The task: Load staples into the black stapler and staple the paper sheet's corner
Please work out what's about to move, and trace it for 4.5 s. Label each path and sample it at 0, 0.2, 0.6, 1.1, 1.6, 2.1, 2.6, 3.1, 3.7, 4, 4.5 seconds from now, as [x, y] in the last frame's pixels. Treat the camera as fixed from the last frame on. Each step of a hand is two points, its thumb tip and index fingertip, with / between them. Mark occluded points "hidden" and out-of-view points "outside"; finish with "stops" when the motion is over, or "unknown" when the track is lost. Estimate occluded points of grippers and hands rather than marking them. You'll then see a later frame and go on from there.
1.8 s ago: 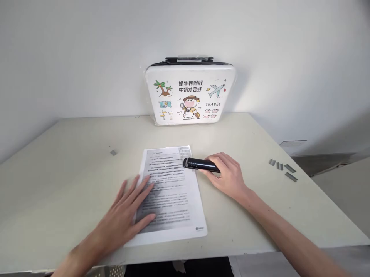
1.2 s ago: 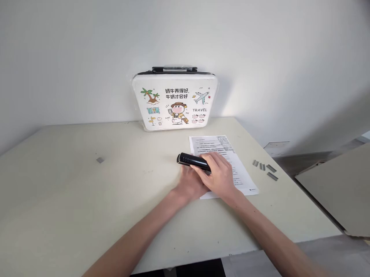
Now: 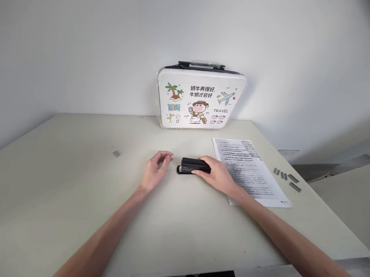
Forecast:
black stapler: [195, 166] [194, 166] [194, 167] [194, 167] [194, 167] [194, 167] [195, 167] [194, 168] [199, 163] [201, 161] [195, 155]
short strip of staples: hidden hidden hidden hidden hidden [174, 166] [174, 166] [169, 165] [162, 164] hidden hidden
left hand: [171, 156]/[172, 157] [170, 156]/[172, 157] [170, 156]/[172, 158] [168, 155]/[169, 156] [161, 152]/[163, 152] [153, 150]/[159, 151] [159, 149]/[165, 153] [164, 156]/[177, 157] [165, 154]/[170, 155] [178, 167]/[180, 154] [169, 160]/[170, 160]
right hand: [193, 170]/[197, 165] [195, 170]/[197, 165] [209, 158]/[205, 160] [210, 160]/[204, 162] [209, 160]/[204, 163] [209, 160]/[204, 164] [198, 172]/[200, 166] [206, 170]/[198, 174] [212, 168]/[204, 168] [212, 167]/[206, 166] [196, 159]/[200, 155]

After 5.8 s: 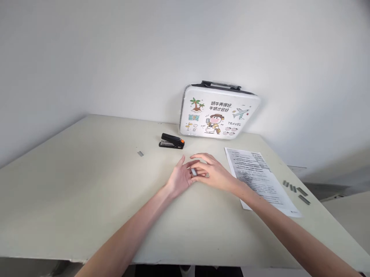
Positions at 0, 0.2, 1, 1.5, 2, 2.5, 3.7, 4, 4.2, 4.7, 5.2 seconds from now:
printed paper sheet: [257, 178] [257, 178] [257, 178] [257, 178] [257, 178] [257, 174] [174, 189] stops
short strip of staples: [194, 172] [220, 177] [289, 174] stops
left hand: [185, 156]/[200, 161] [191, 156]/[206, 166] [196, 156]/[206, 164] [198, 157]/[207, 164] [198, 156]/[206, 164] [196, 154]/[202, 162] [169, 182]/[171, 166] [157, 166]/[156, 160] [149, 162]/[147, 161] stops
right hand: [193, 179]/[189, 171] [218, 183]/[215, 175] [284, 169]/[289, 172] [283, 176]/[292, 171] [265, 203]/[261, 192] [257, 203]/[258, 185] [221, 174]/[216, 177] [223, 167]/[218, 173] stops

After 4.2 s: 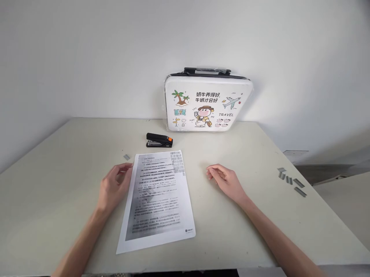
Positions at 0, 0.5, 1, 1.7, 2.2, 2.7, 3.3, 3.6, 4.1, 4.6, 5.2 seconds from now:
black stapler: [159, 141] [159, 141] [159, 141] [158, 141] [178, 145] [211, 171] [221, 179] stops
printed paper sheet: [157, 197] [157, 197] [157, 197] [157, 197] [157, 197] [157, 197] [150, 194] stops
left hand: [131, 170]/[131, 168] [133, 171]/[133, 169] [132, 170]/[132, 168] [154, 141]/[155, 135] [174, 145]/[173, 140] [204, 174]/[201, 159] [184, 193]/[185, 171] [203, 184]/[206, 176] [203, 181]/[203, 177] [137, 157]/[142, 152] [132, 157]/[133, 156]
right hand: [210, 169]/[208, 174] [210, 170]/[207, 174] [211, 170]/[207, 173] [210, 169]/[207, 174] [217, 163]/[212, 167] [216, 174]/[215, 168] [228, 179]/[225, 176] [236, 171]/[226, 171] [224, 183]/[222, 174] stops

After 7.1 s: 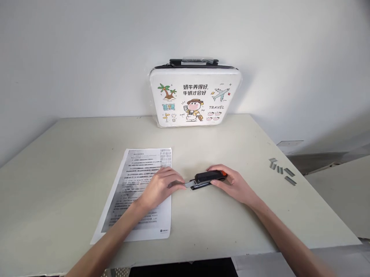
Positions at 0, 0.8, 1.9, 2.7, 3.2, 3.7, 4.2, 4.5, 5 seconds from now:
printed paper sheet: [139, 191] [139, 191] [138, 207] [164, 208] [169, 207] [173, 208] stops
left hand: [187, 186]/[185, 186] [198, 185]/[191, 180] [157, 273]/[160, 226] [167, 256]/[195, 233] [193, 201]/[190, 171] [203, 199]/[197, 167] stops
right hand: [212, 179]/[209, 173] [213, 183]/[209, 173] [212, 184]/[210, 177] [211, 184]/[209, 176] [203, 167]/[199, 166] [192, 166]/[187, 168] stops

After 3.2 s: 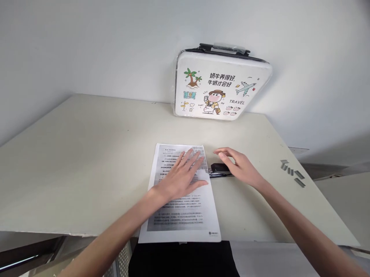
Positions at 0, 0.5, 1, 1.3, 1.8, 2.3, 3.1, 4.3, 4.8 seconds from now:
black stapler: [221, 170] [221, 170] [221, 170] [221, 170] [221, 170] [217, 171] [225, 170] [230, 162] [243, 171]
printed paper sheet: [181, 189] [183, 191] [183, 191] [183, 191] [183, 192] [183, 191] [184, 191] [174, 188] [220, 169]
left hand: [208, 185]/[207, 157] [216, 185]/[212, 155] [217, 186]/[213, 157] [218, 185]/[212, 156] [217, 184]/[212, 157] [217, 184]/[211, 157] [216, 183]/[210, 158] [153, 199]/[160, 172] [209, 184]/[205, 161]
right hand: [221, 154]/[215, 155] [211, 152]/[202, 154] [209, 153]/[202, 154] [208, 154]/[201, 153] [208, 153]/[202, 155] [209, 155]/[202, 153] [206, 158]/[200, 151] [232, 166]/[234, 162] [246, 176]/[249, 171]

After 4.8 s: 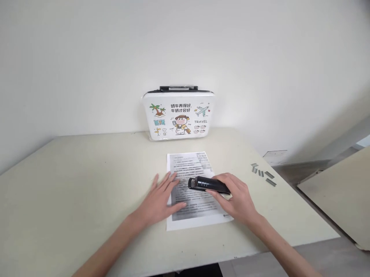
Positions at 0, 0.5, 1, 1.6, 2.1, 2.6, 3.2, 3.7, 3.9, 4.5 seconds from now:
black stapler: [210, 185] [235, 192] [190, 176] [174, 176] [175, 175] [175, 175] [174, 176] [174, 177] [175, 174] [176, 173]
printed paper sheet: [194, 187] [225, 169] stops
left hand: [185, 205]/[182, 181] [219, 178]/[214, 164] [161, 161]/[164, 160] [154, 158]/[157, 163] [156, 158]/[158, 162] [157, 158]/[158, 162] [135, 154]/[139, 156] [149, 157]/[153, 160] [150, 156]/[159, 161] [153, 162]/[161, 165]
right hand: [210, 189]/[212, 183] [235, 196]/[238, 191] [190, 178]/[193, 174] [175, 178]/[176, 174] [196, 161]/[197, 158] [192, 163]/[187, 161] [191, 169]/[183, 170] [177, 180]/[178, 175] [181, 177]/[176, 177] [183, 177]/[172, 180]

